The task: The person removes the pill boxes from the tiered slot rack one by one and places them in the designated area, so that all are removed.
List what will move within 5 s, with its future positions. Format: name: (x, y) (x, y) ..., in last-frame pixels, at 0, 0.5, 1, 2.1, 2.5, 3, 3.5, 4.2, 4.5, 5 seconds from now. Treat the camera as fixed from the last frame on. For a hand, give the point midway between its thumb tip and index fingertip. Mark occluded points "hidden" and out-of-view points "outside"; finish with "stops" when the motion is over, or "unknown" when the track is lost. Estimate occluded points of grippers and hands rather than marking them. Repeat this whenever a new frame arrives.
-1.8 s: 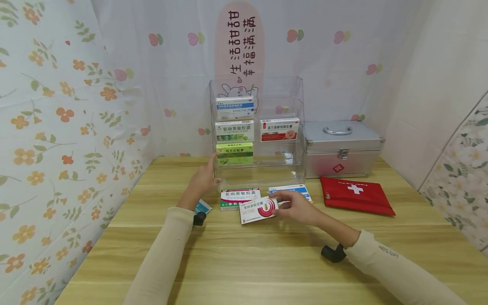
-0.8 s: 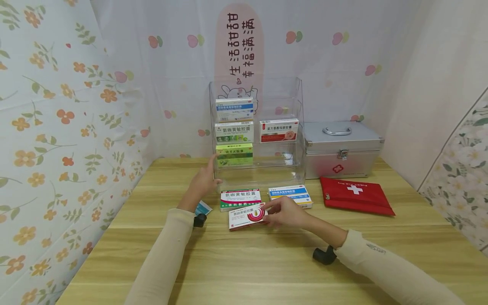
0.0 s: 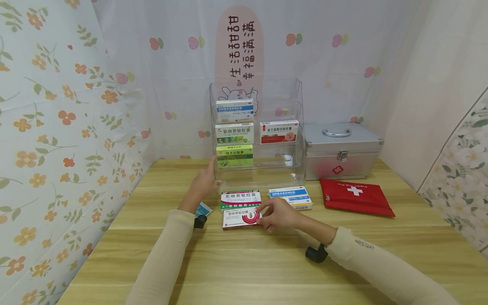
right hand: (258, 219) (258, 220) (259, 217) (262, 182) (262, 169) (256, 162) (253, 158) (250, 158) stops

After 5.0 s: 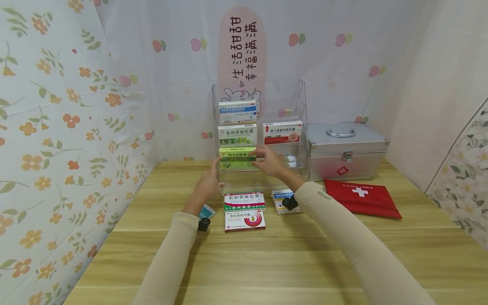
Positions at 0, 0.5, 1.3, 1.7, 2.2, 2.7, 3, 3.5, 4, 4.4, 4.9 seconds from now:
lime green pill box: (238, 158) (239, 156) (247, 153) (251, 153) (257, 155) (262, 164) (266, 169) (273, 182) (282, 200) (287, 211) (289, 219)
right hand: (252, 160) (254, 159) (260, 154) (264, 154) (272, 156) (279, 163) (284, 169) (291, 182) (301, 197) (306, 208) (308, 214)

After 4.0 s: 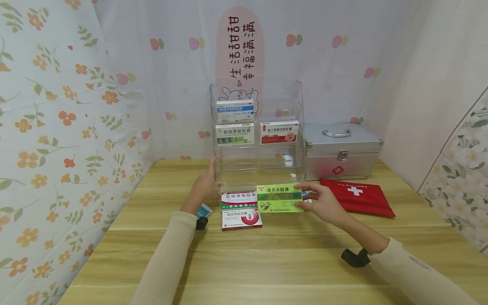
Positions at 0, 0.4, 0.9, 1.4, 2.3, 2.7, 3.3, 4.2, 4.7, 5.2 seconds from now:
lime green pill box: (279, 198) (284, 210) (286, 217) stops
right hand: (298, 196) (303, 206) (304, 212) (307, 215) (304, 219) (303, 221) (303, 221) (303, 219) (303, 205) (302, 185)

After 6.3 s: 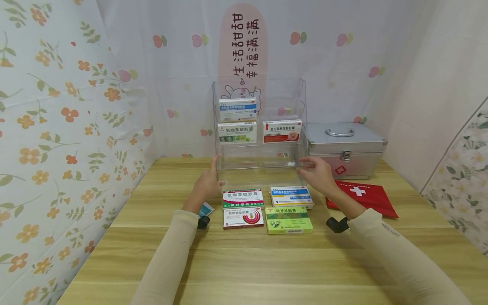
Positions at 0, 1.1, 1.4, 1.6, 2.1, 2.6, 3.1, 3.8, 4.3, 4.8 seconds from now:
right hand: (301, 165) (291, 133) (289, 128) (289, 128) (291, 130) (288, 132) (287, 134) (289, 131) (290, 125) (292, 121)

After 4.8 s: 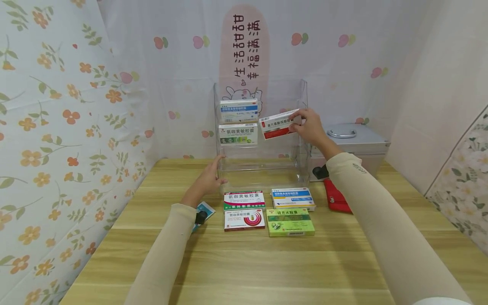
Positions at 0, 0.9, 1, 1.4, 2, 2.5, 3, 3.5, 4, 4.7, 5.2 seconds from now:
red and white pill box: (281, 124) (287, 122) (288, 124) (283, 131) (277, 141) (274, 153) (269, 164) (266, 177) (262, 194) (254, 223) (248, 236)
right hand: (294, 123) (300, 121) (301, 122) (296, 128) (292, 139) (290, 151) (286, 162) (283, 174) (278, 189) (270, 217) (264, 228)

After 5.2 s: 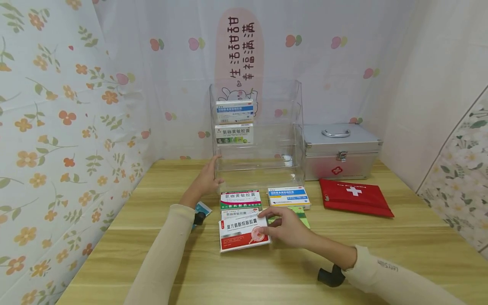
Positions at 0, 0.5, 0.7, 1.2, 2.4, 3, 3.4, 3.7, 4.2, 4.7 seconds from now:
red and white pill box: (244, 234) (238, 239) (237, 241) (233, 242) stops
right hand: (260, 226) (257, 232) (255, 234) (252, 235) (256, 232) (262, 225) (262, 204) (261, 194) (265, 175) (261, 158)

